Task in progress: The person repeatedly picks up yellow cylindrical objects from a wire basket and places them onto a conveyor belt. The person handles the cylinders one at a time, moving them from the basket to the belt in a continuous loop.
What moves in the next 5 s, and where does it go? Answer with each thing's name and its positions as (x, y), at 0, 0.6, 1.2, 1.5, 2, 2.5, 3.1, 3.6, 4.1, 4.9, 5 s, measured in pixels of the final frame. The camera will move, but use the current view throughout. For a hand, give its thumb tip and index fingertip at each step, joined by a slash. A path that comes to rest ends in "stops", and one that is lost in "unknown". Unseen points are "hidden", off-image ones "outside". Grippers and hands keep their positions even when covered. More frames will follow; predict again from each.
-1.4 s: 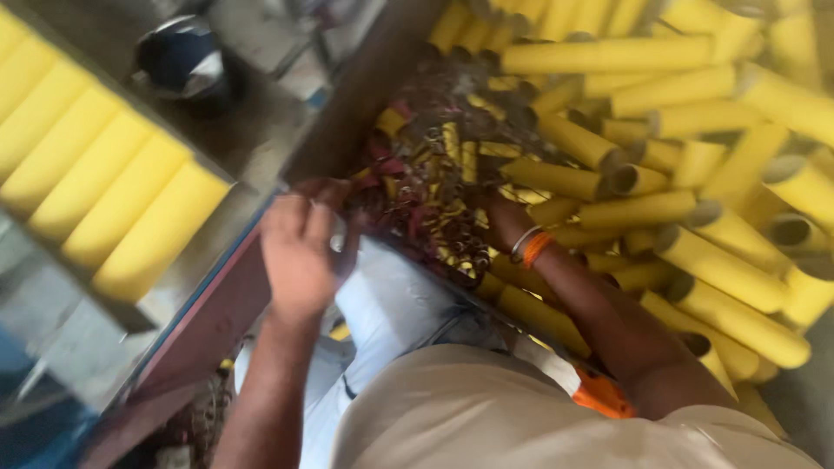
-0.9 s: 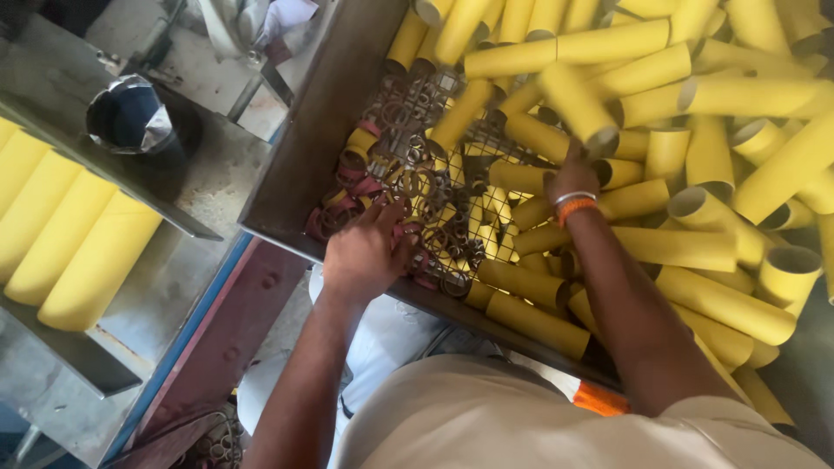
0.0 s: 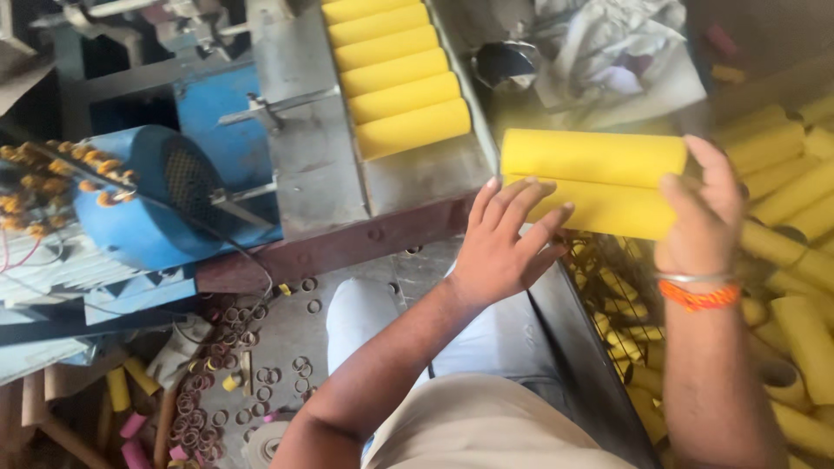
pair of yellow cardboard tubes: (593, 182) (418, 144) (407, 114) stops
pair of yellow cardboard tubes: hidden hidden (595, 278) (613, 262) (592, 336) (679, 177) (480, 157) (424, 152) (383, 114) stops
pair of yellow cardboard tubes: hidden hidden (659, 203) (659, 203) (659, 203) (659, 203) (659, 203) (659, 203) (659, 203) (628, 207) (616, 209)
left hand: (559, 251)/(569, 203) (435, 189)/(414, 114) (606, 239)/(605, 202) (584, 250)/(584, 215) (588, 241)/(580, 218) (530, 213)/(528, 216) (415, 206)/(386, 184) (428, 200)/(411, 123) (600, 248)/(599, 208) (578, 252)/(572, 225) (589, 245)/(583, 224)
right hand: (668, 180)/(689, 135) (482, 123)/(483, 109) (578, 279)/(577, 266) (592, 247)/(596, 236) (604, 301)/(603, 285) (769, 178)/(772, 146) (540, 126)/(545, 101) (540, 149)/(543, 138) (620, 261)/(634, 250) (642, 217)/(650, 210) (627, 221)/(629, 214)

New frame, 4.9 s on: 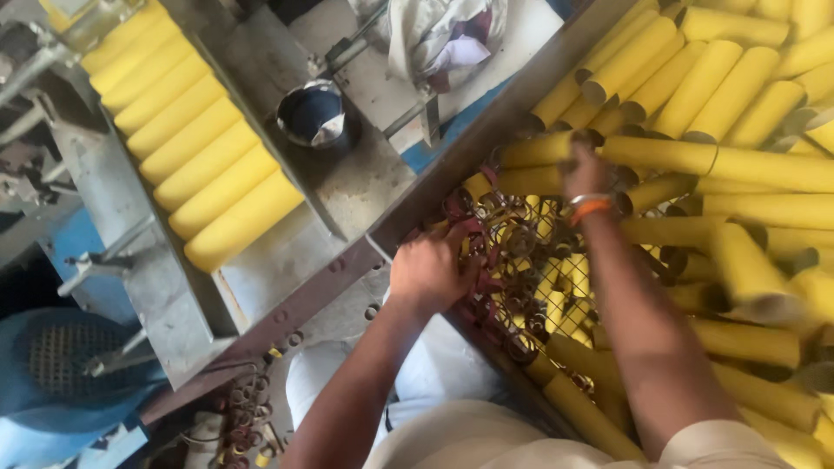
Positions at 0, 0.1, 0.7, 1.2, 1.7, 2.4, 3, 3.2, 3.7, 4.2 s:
pair of yellow cardboard tubes: (534, 165) (514, 184) (393, 276) (255, 256) (240, 251) (210, 231) stops
pair of yellow cardboard tubes: hidden hidden hidden hidden hidden (558, 216) (534, 239) (524, 253) (438, 234) (230, 263)
left hand: (476, 265)/(465, 234) (479, 259)/(467, 236) (362, 339)/(329, 311) (241, 358)/(163, 364) (285, 286)/(220, 224) (476, 297)/(468, 252) (471, 293)/(458, 262) (477, 287)/(465, 254) (352, 374)/(345, 367) (281, 295)/(183, 239)
right hand: (561, 159)/(567, 148) (542, 178)/(540, 170) (494, 213)/(500, 171) (311, 193)/(300, 172) (303, 204)/(295, 195) (580, 204)/(605, 179) (561, 220)/(571, 198) (565, 221)/(569, 201) (496, 208)/(507, 161) (253, 209)/(244, 192)

